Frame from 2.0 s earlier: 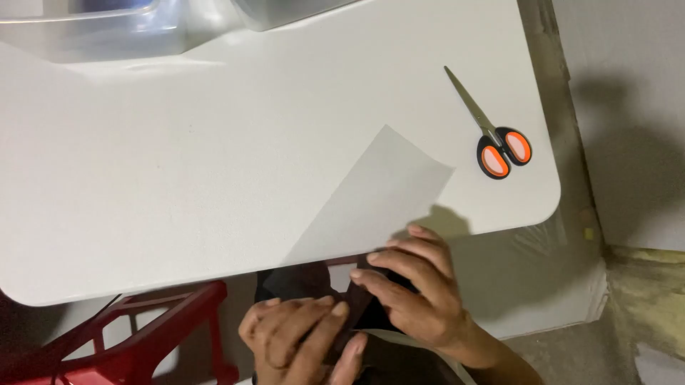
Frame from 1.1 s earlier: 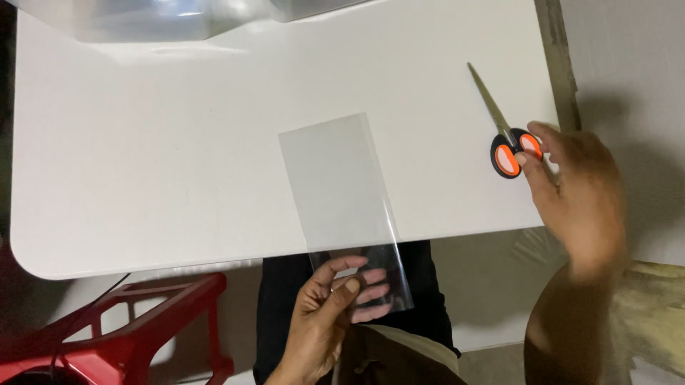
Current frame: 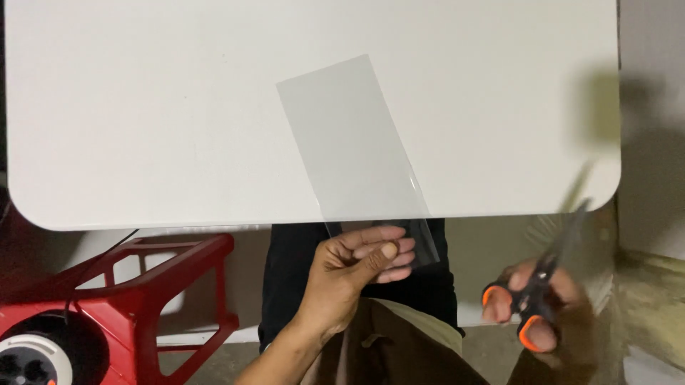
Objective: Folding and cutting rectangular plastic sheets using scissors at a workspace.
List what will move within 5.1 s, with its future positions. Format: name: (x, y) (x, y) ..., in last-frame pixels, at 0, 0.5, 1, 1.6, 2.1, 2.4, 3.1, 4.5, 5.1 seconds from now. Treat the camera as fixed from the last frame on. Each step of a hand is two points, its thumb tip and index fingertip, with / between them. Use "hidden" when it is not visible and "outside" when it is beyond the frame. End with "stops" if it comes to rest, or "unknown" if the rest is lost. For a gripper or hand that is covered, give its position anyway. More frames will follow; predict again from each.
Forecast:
black and orange scissors: (546, 269) (471, 346) (457, 336) (460, 307) (447, 303) (448, 307) (447, 308) (449, 315) (442, 314)
clear plastic sheet: (359, 173) (345, 163) (342, 167) (346, 167) (349, 172) (345, 172) (339, 174) (342, 193) (331, 191)
left hand: (391, 251)/(402, 233) (390, 238)/(396, 230) (386, 240)/(393, 229) (390, 244)/(399, 235) (396, 253)/(400, 235) (392, 254)/(397, 238) (389, 254)/(396, 238) (370, 245)/(382, 227) (370, 248)/(382, 237)
right hand: (538, 341)/(515, 282) outside/(441, 376) outside/(434, 370) (516, 356)/(431, 336) (503, 353)/(421, 337) (507, 353)/(426, 350) (503, 357)/(426, 344) (497, 378)/(437, 357) (488, 377)/(425, 353)

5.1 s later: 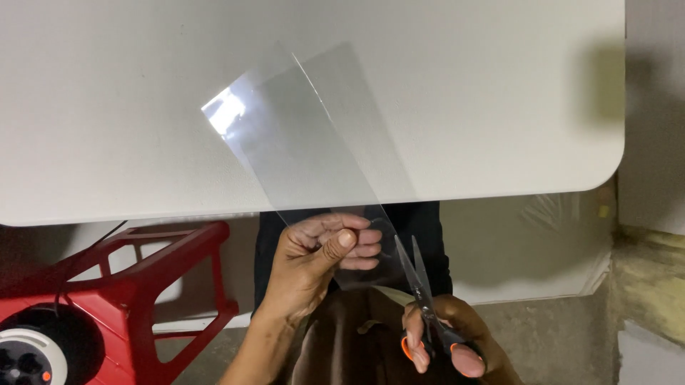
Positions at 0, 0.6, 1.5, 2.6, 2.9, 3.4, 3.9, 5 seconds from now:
black and orange scissors: (426, 306) (428, 306) (431, 302) (431, 310) (430, 311) (429, 307) (431, 305) (442, 303)
clear plastic sheet: (310, 176) (309, 175) (326, 185) (336, 206) (335, 210) (334, 210) (345, 212) (361, 224)
left hand: (353, 236)/(366, 224) (352, 237)/(366, 224) (367, 249)/(381, 238) (355, 238)/(366, 225) (356, 241)/(367, 228) (357, 241)/(367, 228) (362, 243)/(372, 232) (366, 275)/(372, 217)
right hand: (474, 369)/(412, 343) (470, 366)/(418, 342) (468, 362)/(414, 334) (480, 369)/(412, 331) (478, 375)/(408, 339) (465, 368)/(415, 340) (473, 359)/(413, 337) (484, 358)/(430, 337)

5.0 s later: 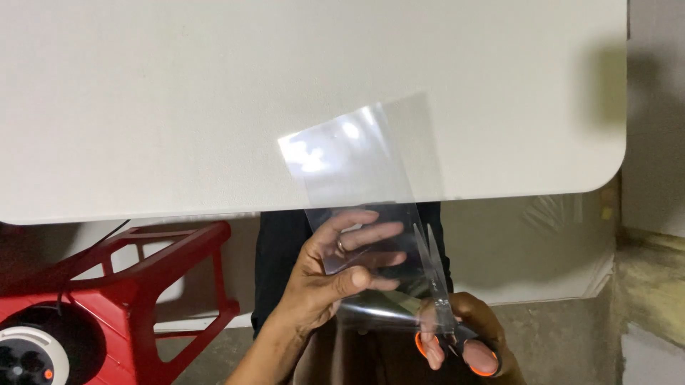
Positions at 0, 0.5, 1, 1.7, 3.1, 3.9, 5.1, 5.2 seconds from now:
black and orange scissors: (442, 304) (429, 312) (432, 316) (432, 314) (432, 303) (439, 301) (429, 313) (430, 311)
clear plastic sheet: (362, 225) (348, 236) (354, 246) (353, 249) (366, 258) (372, 260) (366, 271) (366, 271)
left hand: (366, 275)/(373, 218) (354, 244)/(365, 230) (363, 250)/(376, 242) (363, 250)/(378, 243) (377, 262)/(389, 257) (374, 270)/(393, 244) (363, 256)/(381, 244) (363, 257)/(380, 247)
right hand: (484, 359)/(430, 338) (467, 373)/(412, 346) (479, 378)/(417, 345) (473, 374)/(417, 342) (482, 370)/(413, 334) (486, 361)/(432, 349) (477, 366)/(410, 352) (484, 378)/(408, 346)

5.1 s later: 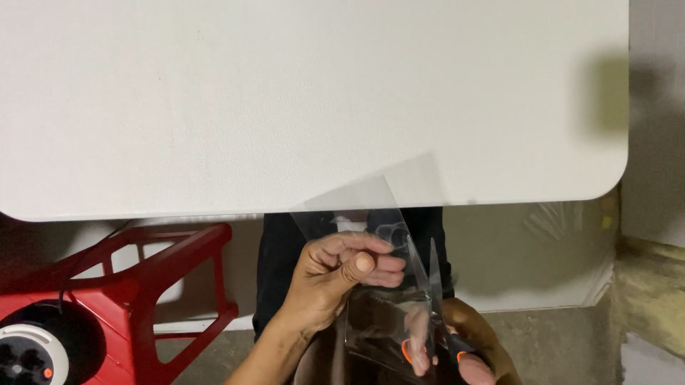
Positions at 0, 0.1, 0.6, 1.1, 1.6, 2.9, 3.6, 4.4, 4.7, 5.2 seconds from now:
black and orange scissors: (436, 317) (436, 315) (435, 311) (439, 307) (440, 310) (442, 304) (444, 302) stops
clear plastic sheet: (372, 274) (373, 274) (373, 274) (380, 282) (384, 286) (389, 291) (392, 295) stops
left hand: (370, 260)/(387, 247) (370, 260)/(386, 250) (370, 257)/(386, 248) (381, 268)/(396, 262) (384, 270)/(400, 264) (393, 276)/(409, 270) (400, 279)/(415, 277) (401, 282)/(416, 280) (402, 283)/(419, 281) (403, 282)/(421, 283)
right hand: (484, 368)/(416, 355) (490, 382)/(413, 349) (483, 383)/(417, 347) (492, 375)/(418, 343) (483, 382)/(425, 341) (480, 366)/(428, 341) (482, 365)/(424, 333) (491, 363)/(430, 342) (481, 360)/(427, 337) (488, 366)/(428, 331)

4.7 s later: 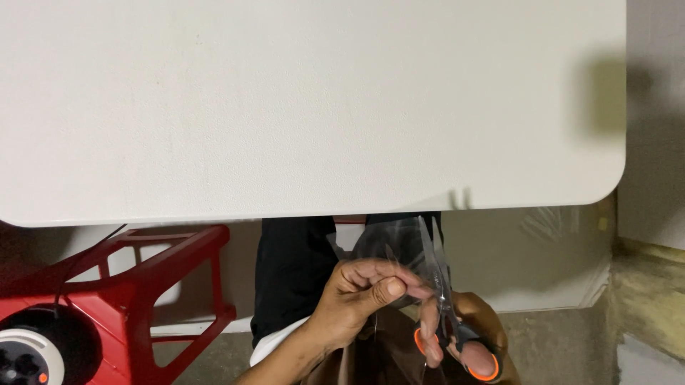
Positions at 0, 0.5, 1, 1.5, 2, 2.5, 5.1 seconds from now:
black and orange scissors: (445, 301) (445, 299) (446, 298) (456, 291) (560, 141) (504, 100) (481, 82)
clear plastic sheet: (392, 299) (392, 299) (393, 300) (386, 296) (319, 234) (274, 215) hidden
left hand: (402, 284)/(420, 282) (404, 283)/(421, 284) (404, 286)/(422, 285) (399, 278)/(415, 277) (334, 242)/(350, 229) (285, 223)/(304, 213) (161, 135)/(106, 95)
right hand: (482, 362)/(427, 338) (488, 368)/(428, 332) (481, 360)/(429, 335) (487, 360)/(436, 327) (531, 179)/(566, 141) (508, 137)/(519, 108) outside

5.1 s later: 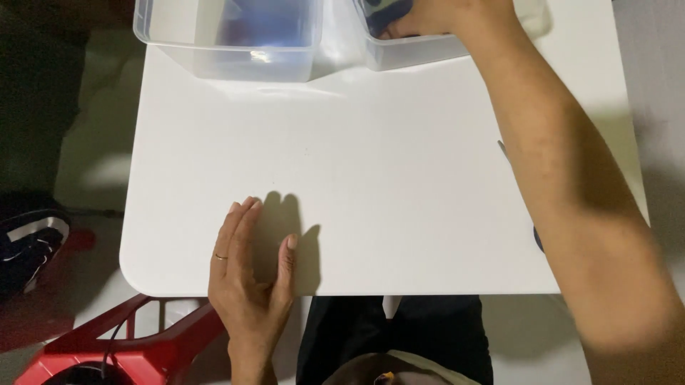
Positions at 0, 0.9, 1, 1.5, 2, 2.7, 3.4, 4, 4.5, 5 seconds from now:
clear plastic sheet: hidden (401, 9) (409, 9) (427, 213) (423, 271) (432, 262) (428, 264) (446, 221) (434, 227) (433, 227)
left hand: (288, 237)/(256, 209) (293, 235)/(266, 209) (293, 237)/(267, 210) (330, 246)/(299, 238) (370, 287)/(376, 249) (391, 305)/(360, 243) (359, 316)/(359, 303) (354, 238)/(345, 218) (341, 247)/(333, 223) (334, 258)/(341, 242)
right hand: (378, 38)/(403, 19) (428, 17)/(448, 12) (441, 23)/(455, 13) (491, 222)/(453, 206) (553, 269)/(541, 216) (516, 300)/(515, 284) (525, 294)/(520, 281) (487, 310)/(494, 273) (399, 326)/(395, 256) (399, 326)/(396, 256)

